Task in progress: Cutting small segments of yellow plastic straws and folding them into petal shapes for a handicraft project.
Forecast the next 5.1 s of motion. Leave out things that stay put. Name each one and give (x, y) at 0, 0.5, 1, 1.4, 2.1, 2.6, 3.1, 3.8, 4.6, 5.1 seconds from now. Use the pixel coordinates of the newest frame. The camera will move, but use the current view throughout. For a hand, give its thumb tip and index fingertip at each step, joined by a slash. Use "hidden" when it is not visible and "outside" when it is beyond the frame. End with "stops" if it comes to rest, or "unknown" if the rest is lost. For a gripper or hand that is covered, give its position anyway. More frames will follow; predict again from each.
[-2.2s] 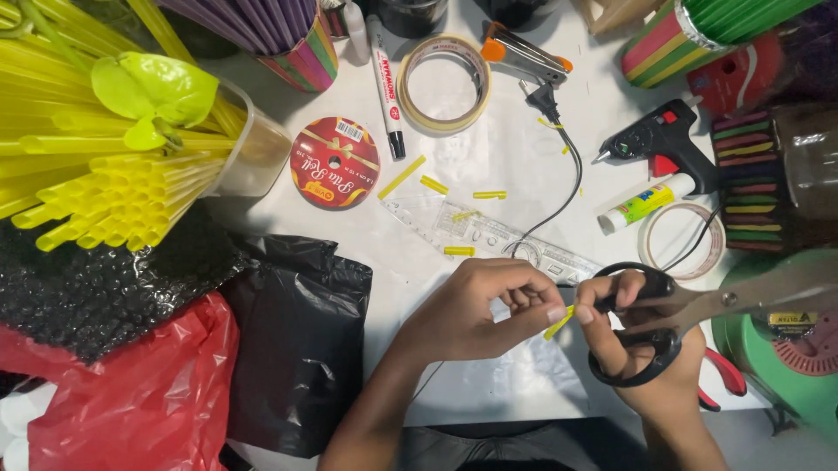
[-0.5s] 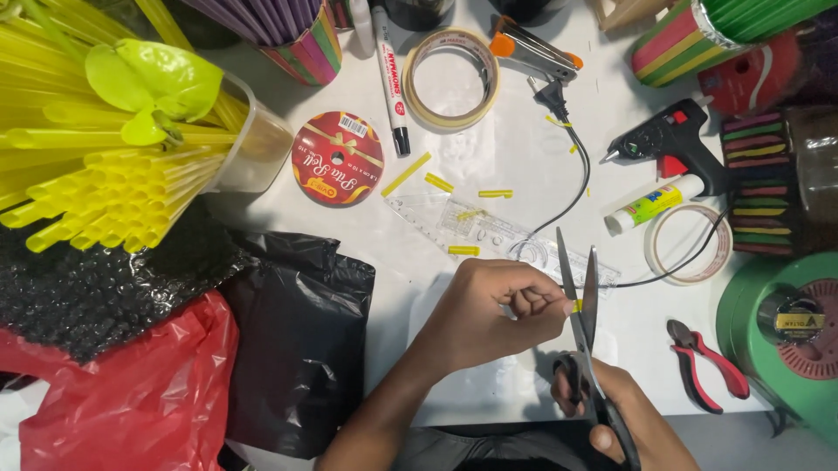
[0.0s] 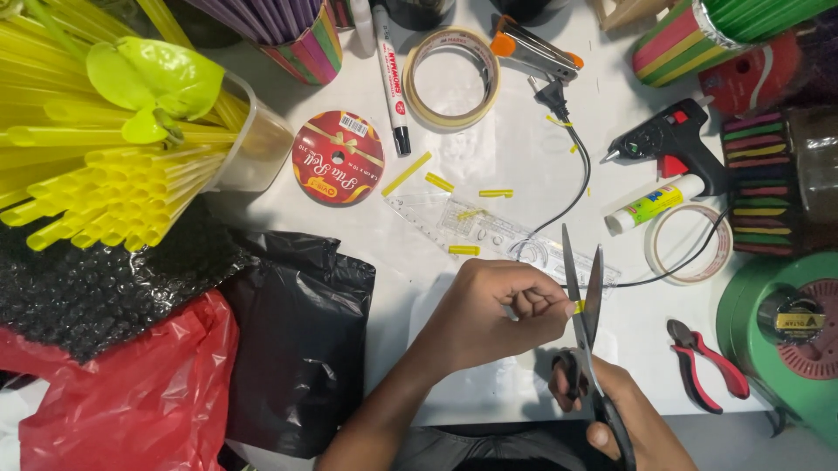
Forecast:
black-handled scissors: (585, 349) (583, 348) (583, 348) (583, 348) (582, 348) (583, 348) (583, 350) (556, 339) (551, 344) (551, 344)
short yellow straw piece: (576, 306) (575, 306) (575, 307) (574, 307) (572, 305) (572, 304) (573, 305) (524, 222) (575, 261) (574, 259)
left hand: (558, 310)/(562, 315) (557, 311)/(559, 317) (560, 309)/(556, 319) (557, 308)/(553, 319) (559, 307)/(550, 317) (557, 307)/(554, 316) (558, 308)/(551, 317) (510, 229)/(517, 223) (567, 270)/(569, 276) (561, 260)/(571, 258)
right hand: (596, 418)/(568, 405) (594, 410)/(573, 403) (591, 400)/(569, 402) (585, 400)/(567, 399) (587, 401)/(573, 405) (586, 402)/(572, 404) (586, 400)/(577, 407) (583, 367)/(599, 329) (590, 270)/(587, 260) (584, 261)/(586, 261)

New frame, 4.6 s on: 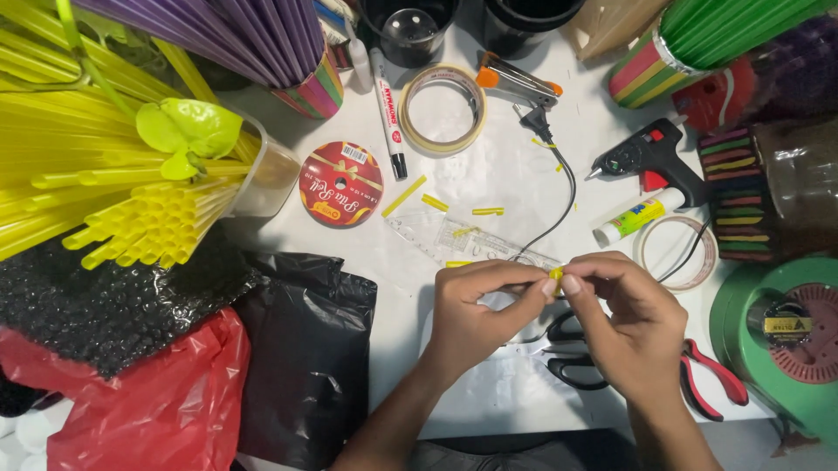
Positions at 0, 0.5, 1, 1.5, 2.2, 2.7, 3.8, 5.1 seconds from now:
short yellow straw piece: (555, 273) (553, 271) (547, 271) (515, 253) (516, 247) (537, 266) stops
left hand: (547, 282)/(548, 287) (541, 272)/(549, 270) (539, 272)/(539, 272) (499, 245)/(505, 242) (499, 243)/(504, 248) (524, 257)/(532, 256) (532, 259)/(540, 253) (536, 262)/(543, 254)
right hand: (570, 281)/(568, 272) (564, 273)/(566, 273) (556, 265)/(558, 279) (573, 259)/(570, 255) (644, 170)/(643, 154) (537, 286)/(543, 247) (551, 275)/(554, 269) (555, 267)/(547, 265)

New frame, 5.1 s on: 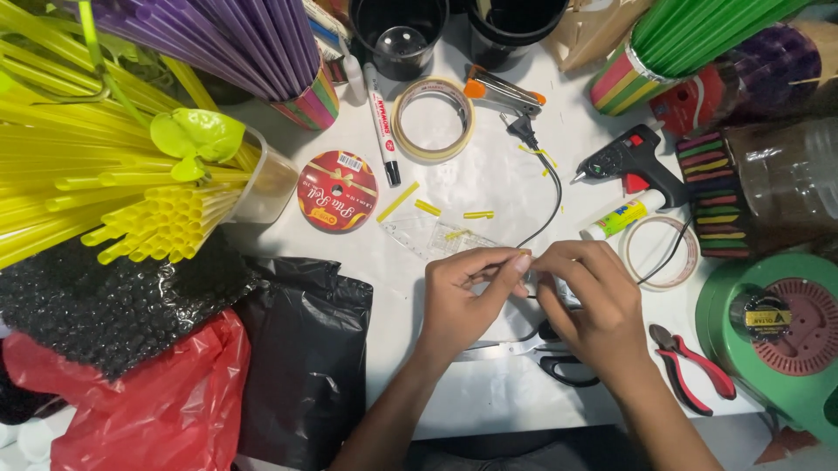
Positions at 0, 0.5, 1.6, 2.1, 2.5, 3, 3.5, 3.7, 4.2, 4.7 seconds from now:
short yellow straw piece: (530, 264) (531, 260) (528, 270) (477, 218) (452, 211) (437, 216) (419, 196) (431, 199) (461, 208) (493, 238)
short yellow straw piece: (478, 215) (478, 215) (478, 215) (478, 215) (478, 215) (478, 215) (479, 213) (479, 213) (494, 176) (492, 176)
left hand: (523, 260)/(530, 252) (521, 258)/(529, 250) (521, 268)/(529, 261) (474, 227)/(478, 218) (444, 213)/(447, 201) (435, 222)/(436, 207) (409, 213)/(416, 193) (425, 212)/(428, 193) (455, 221)/(459, 204) (490, 244)/(488, 216)
right hand: (541, 265)/(533, 263) (532, 262)/(535, 262) (551, 285)/(552, 273) unknown

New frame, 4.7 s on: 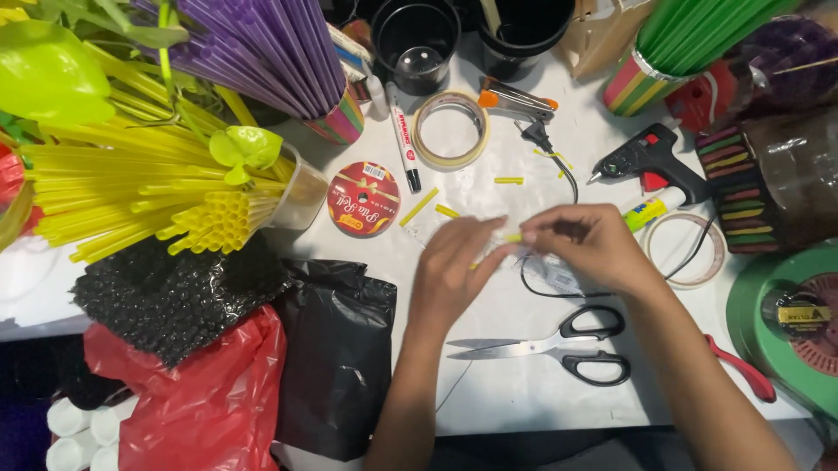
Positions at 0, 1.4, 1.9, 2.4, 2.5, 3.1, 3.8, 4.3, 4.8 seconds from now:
short yellow straw piece: (513, 238) (513, 189) stops
short yellow straw piece: (473, 267) (472, 277) (551, 265) (554, 255) (545, 249) (541, 249) (534, 235) (531, 241) (532, 244)
left hand: (508, 242)/(504, 215) (448, 223)/(441, 197) (536, 279)/(560, 265) (549, 264)/(559, 255) (539, 257)/(548, 252) (537, 256)/(545, 240) (517, 249)/(507, 225) (521, 245)/(522, 242) (522, 243)/(527, 242)
right hand: (531, 234)/(526, 222) (483, 277)/(481, 271) (550, 268)/(539, 270) (553, 249)/(549, 263) (542, 245)/(540, 259) (538, 245)/(537, 255) (547, 232)/(545, 224) (545, 241)/(541, 238) (539, 245)/(536, 242)

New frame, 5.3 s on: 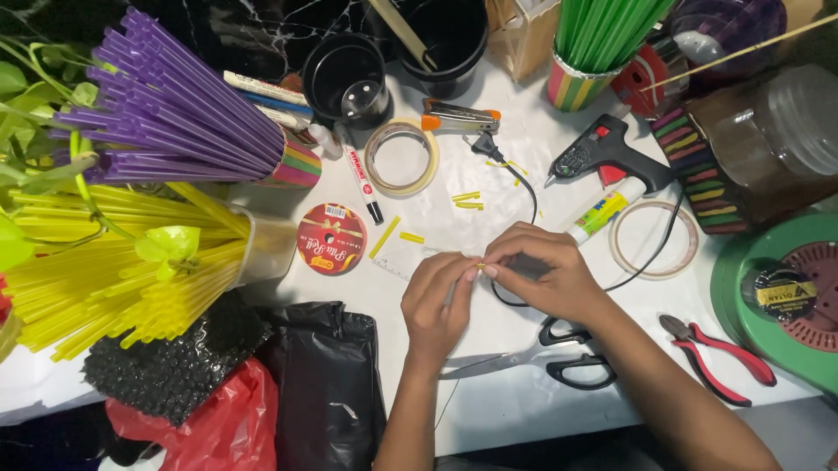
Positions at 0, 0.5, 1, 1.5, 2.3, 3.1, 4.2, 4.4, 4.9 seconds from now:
short yellow straw piece: (481, 266) (481, 264) (482, 268) (486, 262) (485, 265) (480, 264) (495, 264) (502, 264) (483, 264)
left hand: (474, 267)/(477, 258) (477, 268)/(480, 265) (479, 269)/(483, 274) (487, 270)/(493, 273) (485, 275)/(493, 274) (476, 265)/(480, 261) (490, 269)/(498, 271) (493, 272)/(500, 274) (480, 265)/(489, 269)
right hand: (485, 266)/(482, 264) (490, 270)/(490, 262) (491, 268)/(486, 269) (488, 262)/(484, 263) (487, 261)/(483, 264) (484, 259)/(477, 254) (492, 252)/(495, 259) (506, 246)/(511, 265) (489, 258)/(484, 260)

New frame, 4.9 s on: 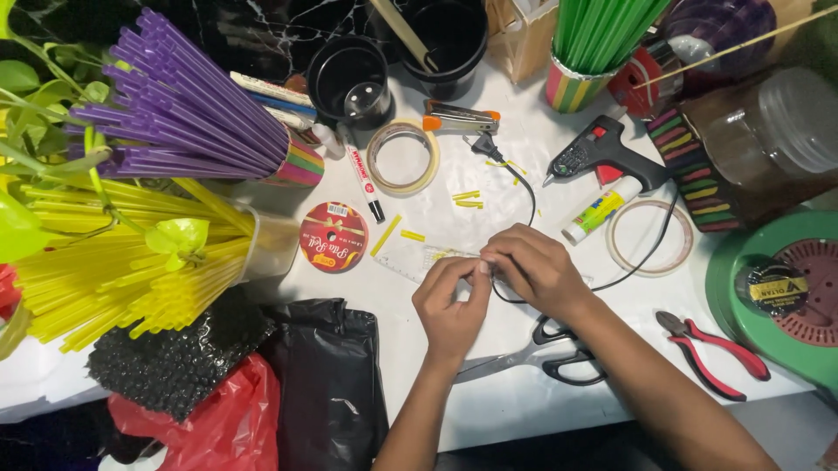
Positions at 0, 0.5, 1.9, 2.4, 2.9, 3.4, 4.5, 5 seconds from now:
black-handled scissors: (520, 356) (520, 356) (520, 356) (520, 356) (520, 356) (520, 356) (640, 377) (524, 342)
short yellow straw piece: (482, 259) (499, 261) (479, 266) (480, 259) (477, 258) (468, 254) (461, 268) (484, 277)
left hand: (479, 261)/(487, 264) (486, 268)/(492, 269) (478, 268)/(478, 267) (476, 261)/(476, 262) (483, 263)/(479, 263) (465, 259)/(467, 255) (458, 275)/(458, 268) (483, 284)/(480, 276)
right hand: (488, 253)/(483, 256) (506, 241)/(505, 263) (487, 261)/(479, 260) (492, 252)/(486, 264) (488, 256)/(488, 263) (531, 327)/(524, 307) (630, 434)/(628, 390) (521, 392)/(517, 387)

